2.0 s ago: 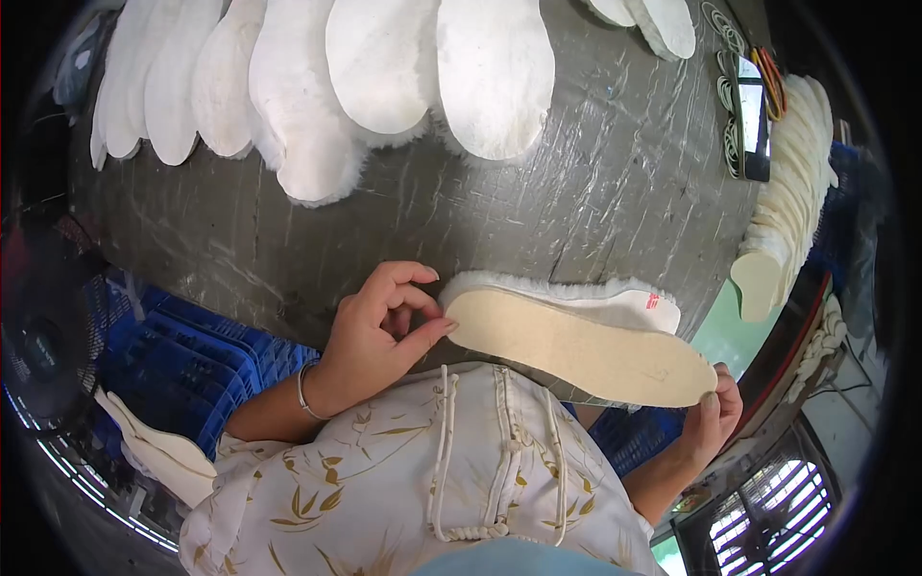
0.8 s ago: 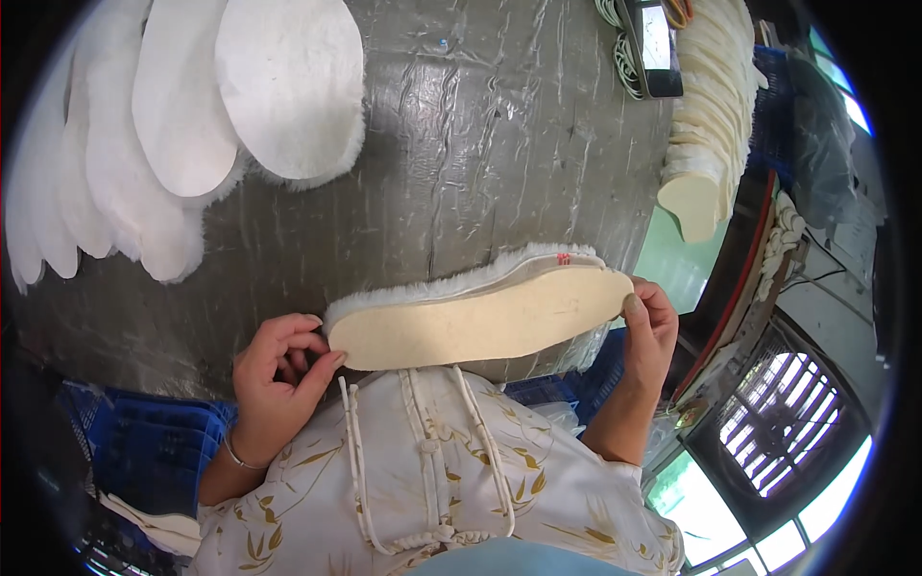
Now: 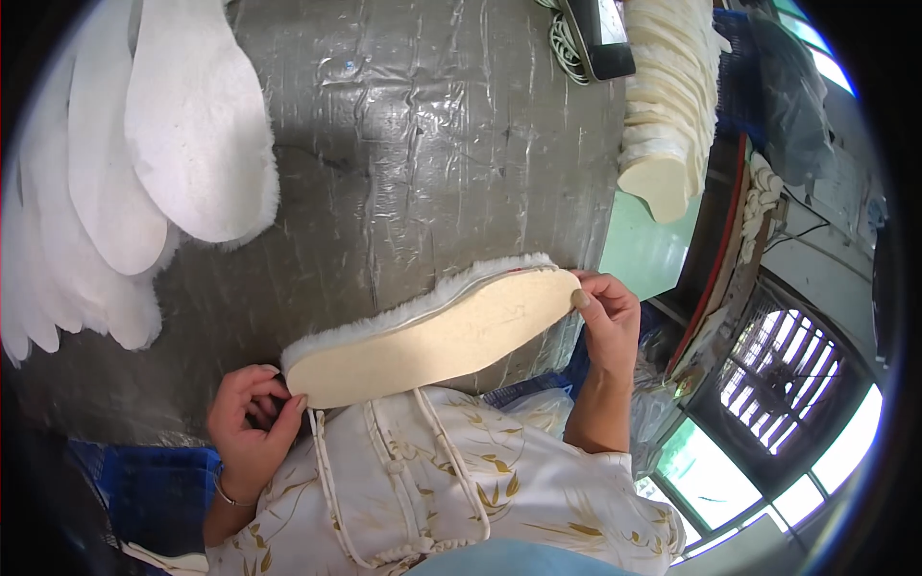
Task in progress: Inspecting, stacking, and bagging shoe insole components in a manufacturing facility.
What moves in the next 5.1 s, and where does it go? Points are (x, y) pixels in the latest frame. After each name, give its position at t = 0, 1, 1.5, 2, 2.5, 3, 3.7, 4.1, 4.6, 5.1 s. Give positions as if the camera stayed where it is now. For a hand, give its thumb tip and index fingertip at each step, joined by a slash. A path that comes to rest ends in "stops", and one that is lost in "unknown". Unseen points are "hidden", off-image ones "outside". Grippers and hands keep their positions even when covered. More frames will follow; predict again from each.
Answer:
beige foam insole: (439, 346) (435, 344) (429, 341) (428, 341) (433, 331) (421, 271) (412, 264) (410, 258) (417, 325) (381, 318)
white fleece insole: (422, 308) (422, 308) (422, 308) (422, 308) (419, 288) (412, 277) (404, 267) (408, 264) (416, 320) (388, 312)
left hand: (293, 402)/(267, 370) (281, 400)/(253, 372) (278, 401)/(251, 371) (284, 394)/(262, 361) (316, 399)/(275, 363) (241, 341)/(233, 296) (257, 361)/(249, 308) (307, 343)/(287, 298) (336, 336)/(332, 310) (339, 330)/(338, 303)
right hand: (576, 297)/(574, 291) (563, 304)/(566, 302) (558, 294)/(557, 290) (557, 287)/(560, 289) (571, 284)/(575, 252) (564, 270)/(561, 235) (548, 246)/(558, 222) (566, 241)/(571, 213) (409, 362)/(410, 369) (386, 338)/(382, 337)

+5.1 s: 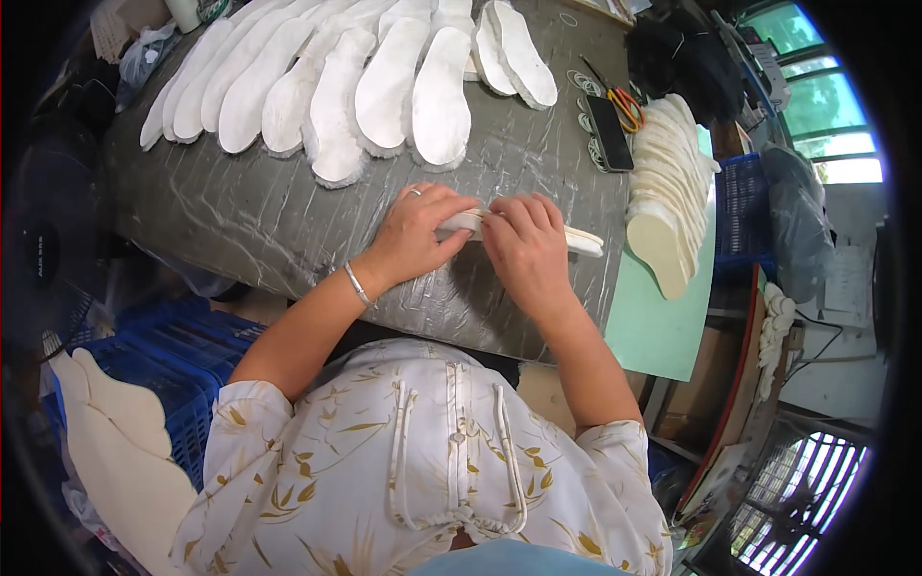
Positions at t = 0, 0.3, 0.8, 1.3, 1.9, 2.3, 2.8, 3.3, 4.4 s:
beige foam insole: (493, 219) (493, 218) (511, 221) (526, 218) (558, 215) (563, 218) (584, 213) (517, 272) (482, 197)
white fleece insole: (493, 229) (491, 229) (499, 231) (505, 226) (523, 225) (530, 225) (533, 210) (494, 273) (474, 212)
left hand: (460, 233)/(475, 204) (457, 234)/(479, 211) (470, 237)/(483, 201) (499, 235)/(516, 207) (545, 219)/(550, 205) (562, 222)/(561, 207) (613, 208)/(601, 201) (539, 169)/(535, 157) (402, 157)/(430, 153)
right hand: (490, 233)/(493, 221) (489, 230)/(493, 221) (582, 242)/(584, 225) (588, 249)/(592, 242) (600, 251)/(603, 241) (591, 252)/(592, 243) (595, 247)/(606, 221) (595, 217)/(602, 193) (537, 235)/(541, 198)

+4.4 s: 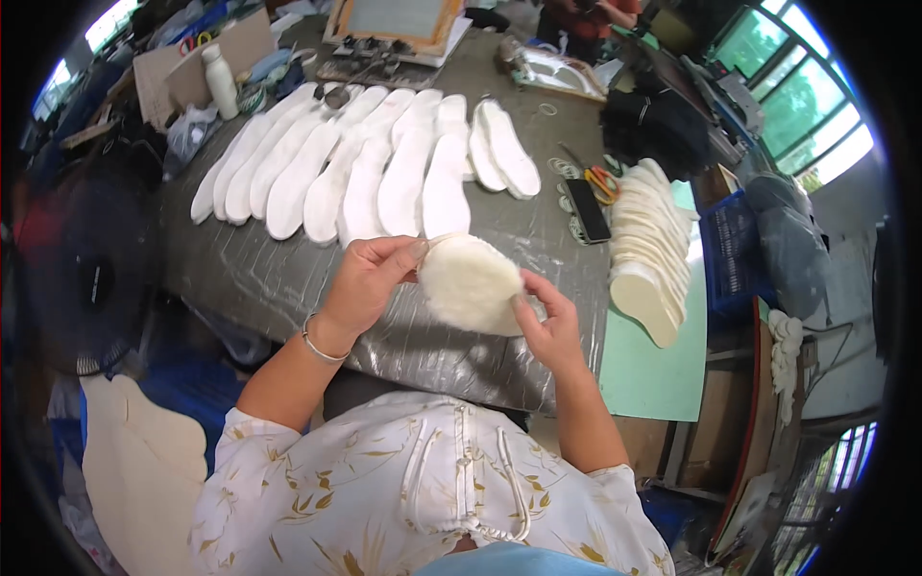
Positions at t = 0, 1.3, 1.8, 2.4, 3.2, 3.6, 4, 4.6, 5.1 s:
beige foam insole: (473, 274) (475, 215) (521, 265) (539, 290) (534, 304) (543, 306) (563, 307) (568, 307) (563, 297)
white fleece insole: (471, 287) (491, 309) (501, 319) (518, 324) (529, 320) (544, 325) (563, 325) (568, 321) (563, 315)
left hand: (414, 248)/(433, 244) (473, 148)/(475, 168) (478, 241)/(537, 272) (494, 289)/(556, 298) (501, 372)/(566, 301) (524, 344)/(556, 304) (545, 340)/(559, 299) (531, 325)/(549, 310) (517, 321)/(534, 302)
right hand: (519, 300)/(520, 271) (534, 364)/(529, 354) (576, 289)/(576, 276) (604, 327)/(592, 308) (619, 302)/(615, 286) (630, 312)/(631, 297) (610, 325)/(608, 309) (606, 320)/(605, 303) (605, 323)/(612, 296)

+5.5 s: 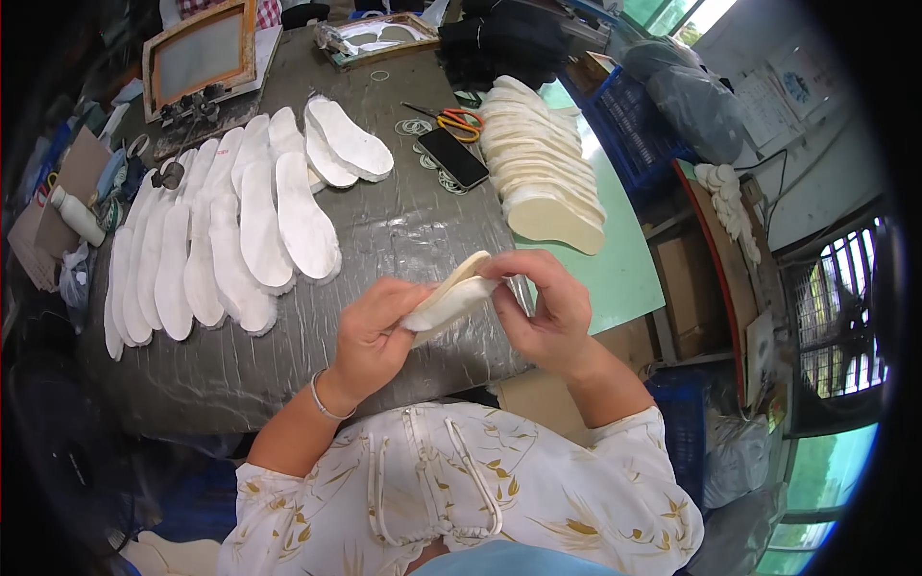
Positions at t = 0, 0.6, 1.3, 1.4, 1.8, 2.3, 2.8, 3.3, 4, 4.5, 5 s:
beige foam insole: (451, 282) (432, 295) (419, 263) (422, 263) (421, 262) (425, 262) (422, 264) (395, 251) (386, 263) (420, 245) (431, 256)
white fleece insole: (452, 304) (436, 311) (420, 293) (426, 301) (423, 296) (427, 288) (418, 290) (390, 270) (384, 277) (428, 278) (428, 281)
left hand: (415, 319)/(432, 293) (436, 320)/(439, 274) (400, 292)/(403, 256) (406, 291)/(417, 253) (420, 301)/(409, 250) (380, 269)/(381, 244) (342, 250)/(347, 223) (315, 240)/(325, 216) (308, 256)/(322, 232) (400, 265)/(393, 222) (388, 287)/(413, 258)
right hand: (496, 287)/(492, 265) (477, 299)/(470, 263) (449, 292)/(455, 275) (454, 286)/(459, 272) (456, 271)/(462, 260) (462, 264)/(467, 207) (472, 247)/(453, 226) (461, 278)/(451, 243) (443, 299)/(441, 285) (448, 252)/(439, 230) (492, 252)/(477, 227)

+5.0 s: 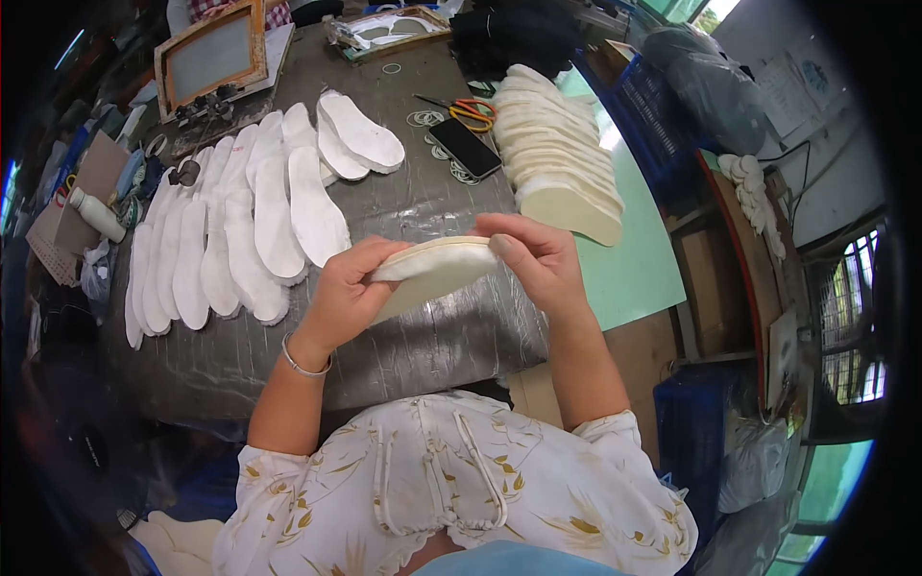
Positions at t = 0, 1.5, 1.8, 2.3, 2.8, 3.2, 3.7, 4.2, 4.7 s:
beige foam insole: (432, 248) hidden (420, 269) (405, 254) (407, 246) (491, 243) (593, 252) (568, 229) (572, 240)
white fleece insole: (429, 274) (413, 276) (421, 254) (402, 244) (407, 228) (471, 230) (528, 220) (565, 214) (570, 218)
left hand: (391, 278)/(415, 250) (384, 304)/(382, 270) (385, 277)/(380, 267) (385, 267)/(383, 260) (384, 257)/(376, 258) (470, 266)/(473, 268) (485, 314)/(484, 281) (354, 295)/(348, 273) (435, 292)/(432, 259)
right hand: (494, 244)/(479, 219) (474, 264)/(477, 235) (458, 273)/(455, 244) (425, 252)/(419, 238) (598, 254)/(601, 256) (635, 386)/(660, 372) (605, 250)/(601, 232) (583, 233)/(576, 212) (578, 256)/(593, 213)

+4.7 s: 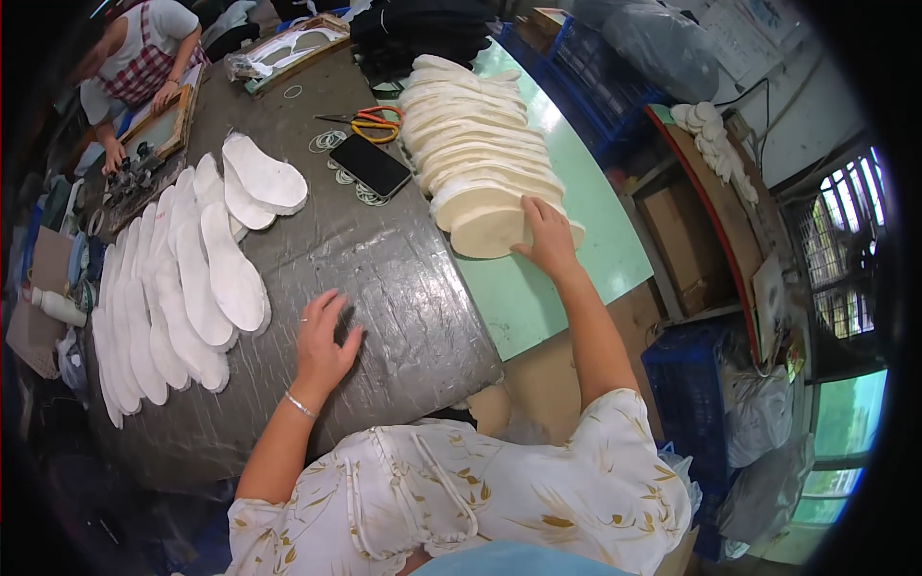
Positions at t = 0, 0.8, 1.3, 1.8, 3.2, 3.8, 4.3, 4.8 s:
beige foam insole: (507, 233) (511, 251) hidden hidden hidden hidden hidden hidden
white fleece insole: (501, 210) (512, 244) hidden hidden hidden hidden hidden hidden
bunch of cream fleece-lined insoles: (490, 176) (490, 176) (491, 178) (500, 198) (500, 200) (431, 290) (379, 324) (379, 323)
cream fleece-lined insole: hidden hidden hidden hidden (488, 154) (394, 224) (350, 253) (349, 216)
left hand: (359, 330)/(346, 298) (485, 258)/(498, 224) (480, 241)/(483, 224) (481, 238)/(481, 204) (496, 232)/(502, 178) (416, 347)/(420, 265) (364, 376)/(340, 272) (370, 380)/(346, 280)
right hand: (518, 249)/(526, 200) (553, 256)/(571, 218) (533, 195)/(527, 171) (507, 186)/(505, 164) (509, 175)/(511, 168) (420, 256)/(418, 235) (372, 273)/(367, 263) (356, 201)/(352, 204)

